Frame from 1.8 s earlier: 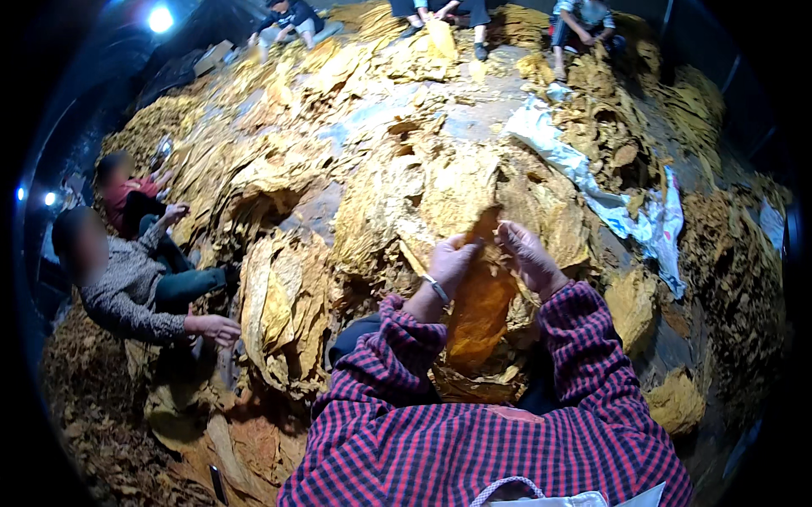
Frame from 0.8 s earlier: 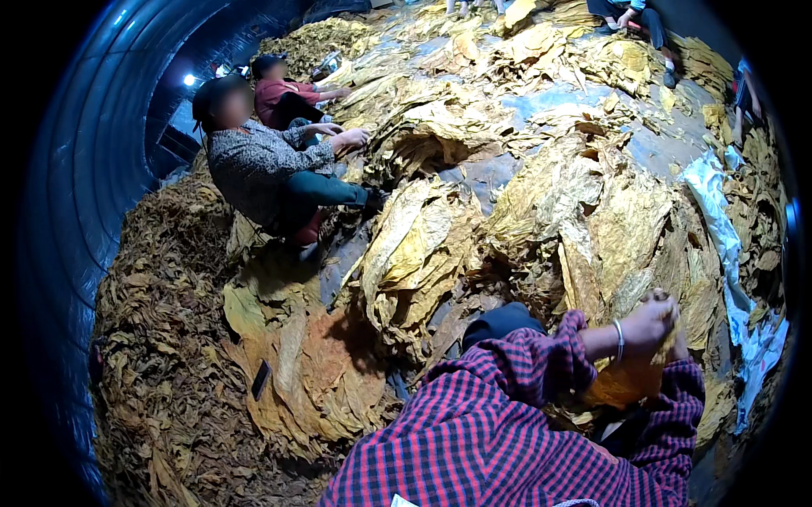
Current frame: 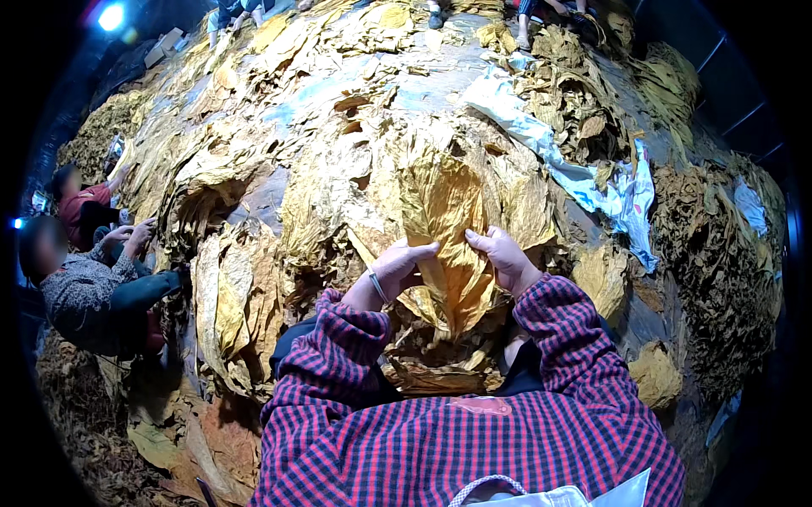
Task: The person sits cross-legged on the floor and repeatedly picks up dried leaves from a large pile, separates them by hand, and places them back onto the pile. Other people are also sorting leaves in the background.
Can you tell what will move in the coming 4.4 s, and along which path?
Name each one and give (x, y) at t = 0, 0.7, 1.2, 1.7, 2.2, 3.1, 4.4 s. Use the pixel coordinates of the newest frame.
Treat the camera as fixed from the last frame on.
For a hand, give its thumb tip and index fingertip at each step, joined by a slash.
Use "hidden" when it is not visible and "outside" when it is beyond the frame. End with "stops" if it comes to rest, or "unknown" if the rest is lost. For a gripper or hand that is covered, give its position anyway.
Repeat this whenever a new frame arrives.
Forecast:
broad golden dried leaf: (450, 241) (456, 245) (444, 231) (442, 242) (464, 207) (463, 215) (466, 279)
left hand: (437, 244)/(437, 244) (407, 230)/(402, 210) (388, 204)/(391, 201) (383, 194)/(382, 199) (445, 234)/(443, 225) (401, 217)/(400, 208) (450, 286)/(460, 276)
right hand: (467, 232)/(462, 233) (501, 222)/(497, 221) (493, 229)/(484, 220) (491, 238)/(480, 231) (511, 206)/(502, 194) (522, 200)/(515, 204) (473, 274)/(460, 275)

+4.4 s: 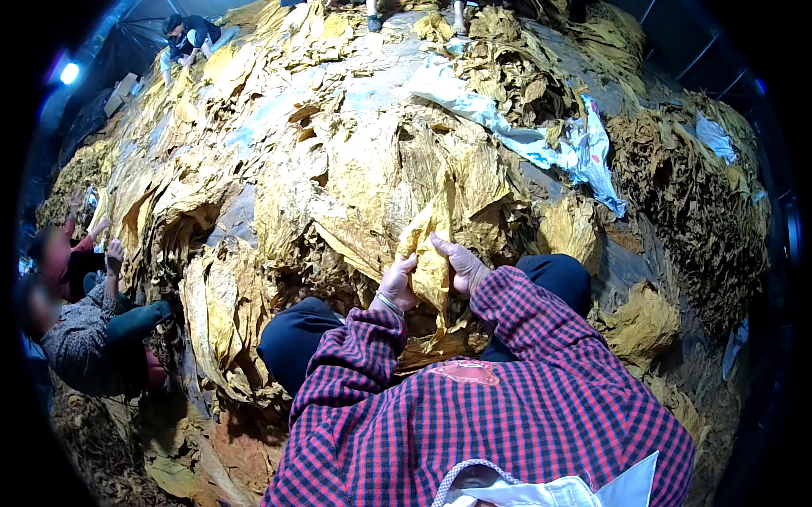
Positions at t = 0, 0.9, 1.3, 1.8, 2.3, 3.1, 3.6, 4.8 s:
broad golden dried leaf: (429, 243) (457, 224) (466, 223) (440, 216) (416, 234) (574, 254) (571, 251) (571, 232)
long pale folded dried leaf: (349, 250) (349, 250) (349, 250) (349, 250) (349, 250) (349, 250) (349, 250) (386, 260)
left hand: (415, 252)/(423, 243) (422, 256)/(420, 265) (433, 271)/(434, 267) (399, 244)/(404, 237) (416, 261)/(416, 256) (387, 283)/(390, 276) (393, 299)/(392, 294) (425, 296)/(426, 291)
right hand: (433, 237)/(422, 241) (469, 207)/(477, 206) (501, 184)/(502, 192) (526, 164)/(521, 167) (429, 270)/(426, 282) (558, 294)/(554, 298) (550, 297)/(552, 297) (413, 269)/(418, 268)

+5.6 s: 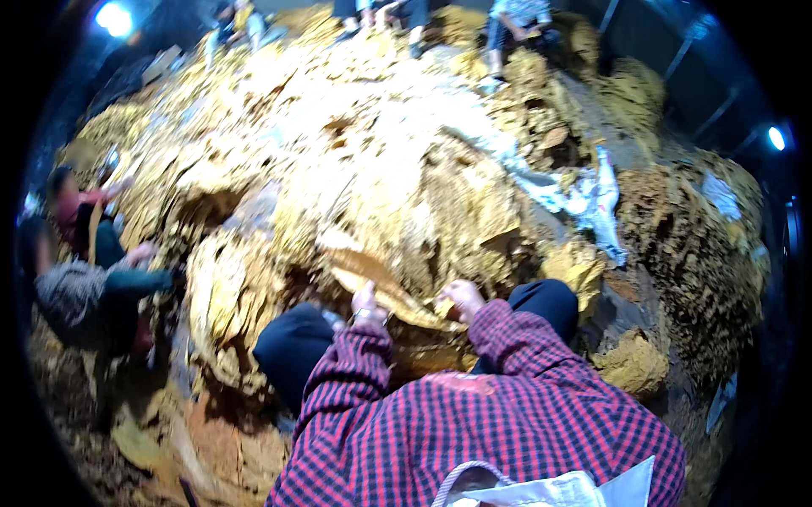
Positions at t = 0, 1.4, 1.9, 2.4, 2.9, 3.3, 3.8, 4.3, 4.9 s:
long pale folded dried leaf: (377, 279) (433, 277) (436, 274) (434, 261) (379, 246) (342, 229) stops
yellow-brown dried leaf: hidden hidden hidden hidden hidden hidden (464, 191) (445, 219) (438, 211)
left hand: (370, 280)/(377, 277) (399, 287)/(418, 288) (401, 286)/(416, 285) (442, 294)/(437, 282) (382, 261)/(385, 261) (345, 247)/(347, 248) (399, 259)/(388, 262) (431, 230)/(427, 229) (438, 253)/(410, 220)
right hand: (443, 288)/(441, 289) (456, 282)/(453, 284) (470, 266)/(460, 270) (440, 273)/(432, 271) (454, 290)/(453, 293) (453, 276)/(464, 253) (479, 220)/(478, 226) (466, 266)/(470, 265) (467, 247)/(444, 248)

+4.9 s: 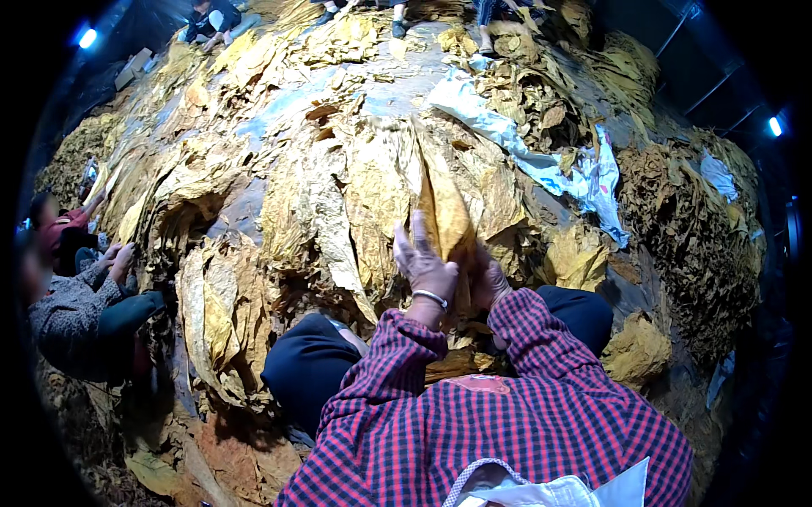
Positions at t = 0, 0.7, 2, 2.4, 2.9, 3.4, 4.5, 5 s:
long pale folded dried leaf: (337, 241) (337, 241) (337, 241) (337, 241) (337, 241) (332, 245) (362, 225) (354, 223)
yellow-brown dried leaf: (445, 209) (413, 232) (541, 148) (535, 148) (530, 151) (526, 154) (521, 158) (505, 160)
left hand: (447, 255)/(415, 222) (417, 254)/(415, 248) (406, 227)/(403, 216) (421, 249)/(407, 226) (353, 257)/(348, 246) (349, 295)/(343, 301) (347, 262)/(361, 276) (358, 255)/(363, 268)
right hand: (478, 248)/(453, 249) (444, 268)/(439, 265) (537, 179)/(526, 173) (532, 178)/(520, 173) (530, 178)/(518, 172) (527, 181)/(515, 177) (524, 185)/(511, 183) (511, 189)/(498, 188)

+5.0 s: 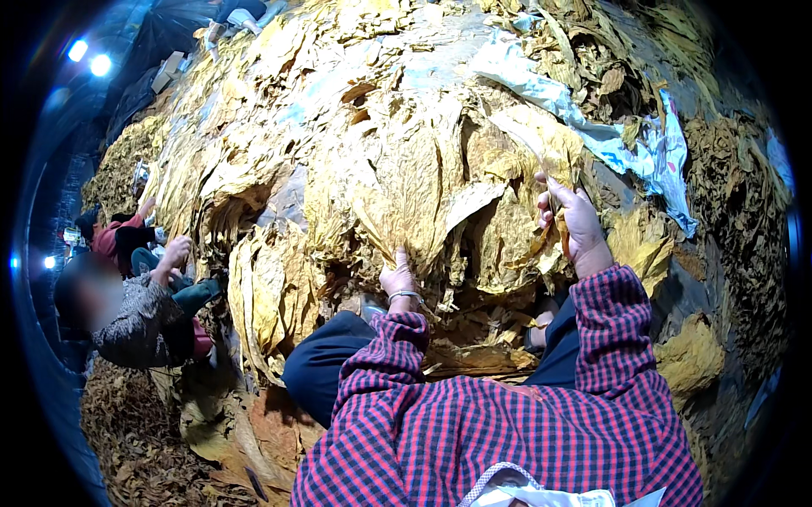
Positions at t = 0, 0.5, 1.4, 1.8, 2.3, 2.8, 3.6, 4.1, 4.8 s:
long pale folded dried leaf: (387, 215) (435, 222) (447, 235) (451, 240) (429, 241) (436, 265) (449, 269) (457, 272) (706, 214)
yellow-brown dried leaf: (546, 144) (487, 191) (441, 205) (478, 216) (478, 247) (487, 281) (494, 275) (514, 274) (737, 223)
left hand: (396, 245)/(403, 258) (421, 259)/(438, 265) (478, 279)/(478, 272) (486, 292)/(486, 285) (490, 302)/(496, 287) (474, 266)/(474, 268) (453, 271)/(487, 269) (460, 274)/(486, 270) (436, 262)/(443, 257)
right hand: (553, 180)/(538, 177) (514, 231)/(508, 232) (480, 275)/(478, 246) (497, 265)/(491, 259) (493, 304)/(501, 289) (498, 332)/(508, 309) (523, 298)/(526, 300) (502, 315)/(506, 314) (706, 258)/(704, 261)

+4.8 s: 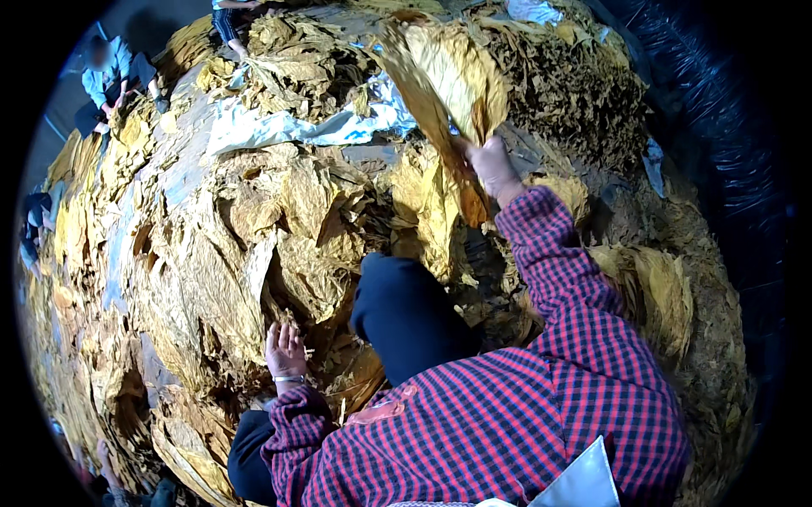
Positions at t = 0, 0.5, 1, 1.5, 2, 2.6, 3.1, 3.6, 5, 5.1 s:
long pale folded dried leaf: (428, 108) (428, 213) (412, 183) stops
yellow-brown dried leaf: (466, 86) (448, 205) (481, 174) (382, 248) (396, 237) (365, 243) (296, 267) (172, 351) (218, 343) (218, 336)
left hand: (269, 331)/(273, 322) (281, 351)/(284, 347) (293, 332)/(295, 325) (278, 254)/(280, 251) (277, 277)/(288, 266) (270, 279)/(311, 256) (216, 301)/(213, 278) (143, 352)/(133, 337) (139, 351)/(150, 327) (145, 344)/(155, 327)
right hand: (458, 138)/(461, 141) (448, 239)/(448, 244) (485, 210)/(482, 223) (489, 261)/(483, 268) (507, 236)/(516, 247) (490, 226)/(466, 219) (429, 288)/(439, 298) (301, 311)/(276, 308) (250, 323)/(247, 321) (261, 327)/(256, 318)

